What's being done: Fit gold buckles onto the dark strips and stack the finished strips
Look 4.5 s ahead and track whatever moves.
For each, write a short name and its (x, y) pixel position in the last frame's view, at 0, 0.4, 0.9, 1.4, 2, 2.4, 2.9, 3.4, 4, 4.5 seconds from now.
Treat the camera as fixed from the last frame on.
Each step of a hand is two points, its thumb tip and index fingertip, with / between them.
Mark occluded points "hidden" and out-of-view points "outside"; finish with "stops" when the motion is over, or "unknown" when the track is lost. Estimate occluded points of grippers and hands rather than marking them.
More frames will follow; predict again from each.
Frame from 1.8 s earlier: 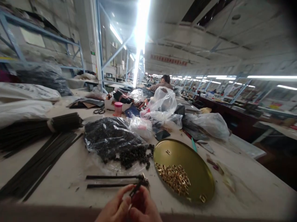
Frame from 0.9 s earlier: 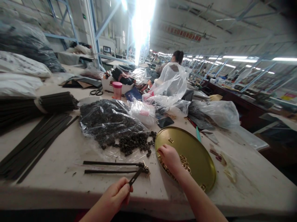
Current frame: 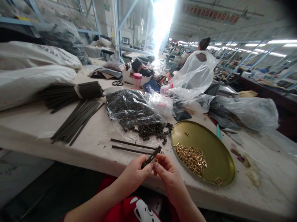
gold buckle: (155, 162) (152, 163) (153, 161) (154, 166) (155, 164) (154, 164) (155, 164) (155, 165) (153, 169) (153, 168)
left hand: (154, 164)/(155, 169) (154, 161)/(154, 166) (153, 164)/(154, 171) (155, 162)/(153, 167) (154, 162)/(153, 167) (153, 163)/(150, 170) (153, 165)/(150, 170) (154, 165)/(151, 171) (154, 165)/(150, 175) (152, 168)/(149, 173)
right hand: (154, 163)/(154, 157) (155, 163)/(152, 159) (152, 163)/(152, 158) (157, 161)/(157, 158) (161, 160)/(160, 157) (158, 163)/(158, 158) (159, 160)/(156, 163) (154, 167)/(155, 163) (156, 168)/(155, 166) (153, 171)/(154, 172)

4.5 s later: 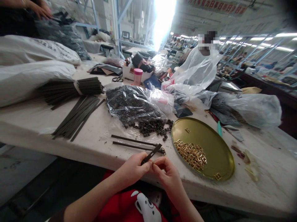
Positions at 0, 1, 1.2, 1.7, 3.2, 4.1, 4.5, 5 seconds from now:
dark strip: (150, 155) (151, 156) (153, 157) (153, 162) (148, 165) (149, 170) (156, 170) (154, 167)
gold buckle: (153, 163) (155, 155) (150, 161) (150, 167) (153, 164) (153, 168) (153, 170) hidden
left hand: (152, 163)/(149, 168) (148, 159)/(151, 163) (149, 160)/(152, 161) (149, 168)/(150, 173) (151, 166)/(150, 170) (151, 176)/(154, 178) (152, 175)/(159, 161) (154, 166)/(159, 168)
right hand: (153, 165)/(154, 167) (156, 156)/(153, 150) (152, 159)/(150, 156) (151, 161)/(151, 165) (156, 166)/(155, 167) (158, 169)/(153, 164) (157, 166)/(156, 161) (154, 158)/(154, 156)

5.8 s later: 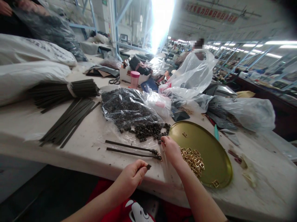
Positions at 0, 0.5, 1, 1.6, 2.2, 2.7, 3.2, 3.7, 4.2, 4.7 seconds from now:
dark strip: (147, 167) (146, 170) (144, 158) (140, 161) (140, 167) (141, 165) (143, 168) (141, 170) (143, 167) (141, 172)
small dark keeper loop: (163, 141) (160, 141) (150, 156) (145, 161) (146, 167) (149, 166) (146, 167) (145, 169) (145, 166) (144, 169)
left hand: (148, 168)/(147, 173) (147, 171)/(145, 177) (146, 158)/(145, 165) (144, 162)/(146, 164) (142, 167)/(144, 169) (143, 167)/(144, 169) (143, 170)/(143, 175) (143, 170)/(146, 172) (143, 169)/(148, 163) (144, 174)/(148, 163)
right hand: (163, 142)/(161, 141) (161, 145)/(159, 145) (152, 154)/(153, 157) (147, 161)/(148, 164) (147, 164)/(146, 168) (151, 166)/(149, 167) (148, 170)/(148, 166) (146, 172)/(145, 170) (147, 170)/(146, 167) (147, 172)/(146, 168)

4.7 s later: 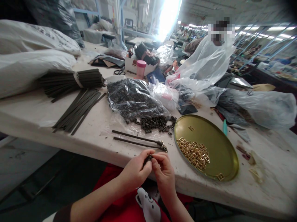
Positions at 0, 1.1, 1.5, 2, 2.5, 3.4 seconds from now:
dark strip: (147, 160) (152, 169) (154, 169) (153, 169) (150, 174) (154, 177)
gold buckle: hidden (160, 169) (161, 172) (166, 168) (162, 173) (165, 178)
small dark keeper loop: (150, 157) hidden hidden (157, 169) (153, 174) (156, 177)
left hand: (151, 162)/(154, 152) (151, 173)/(157, 151) (153, 173)/(159, 152) (152, 171)/(154, 155) (149, 176)/(153, 161) (153, 179)/(159, 162)
right hand: (154, 160)/(152, 156) (154, 170)/(154, 165) (154, 173)/(155, 170) (160, 167)/(159, 168) (156, 172)/(155, 172) (158, 176)/(151, 166)

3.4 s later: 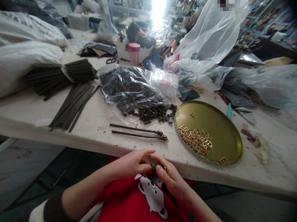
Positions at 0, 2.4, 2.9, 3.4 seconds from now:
dark strip: (152, 168) outside hidden hidden
bunch of dark strips with gold buckles: (138, 131) outside hidden hidden
right hand: (157, 167)/(149, 157) outside unknown

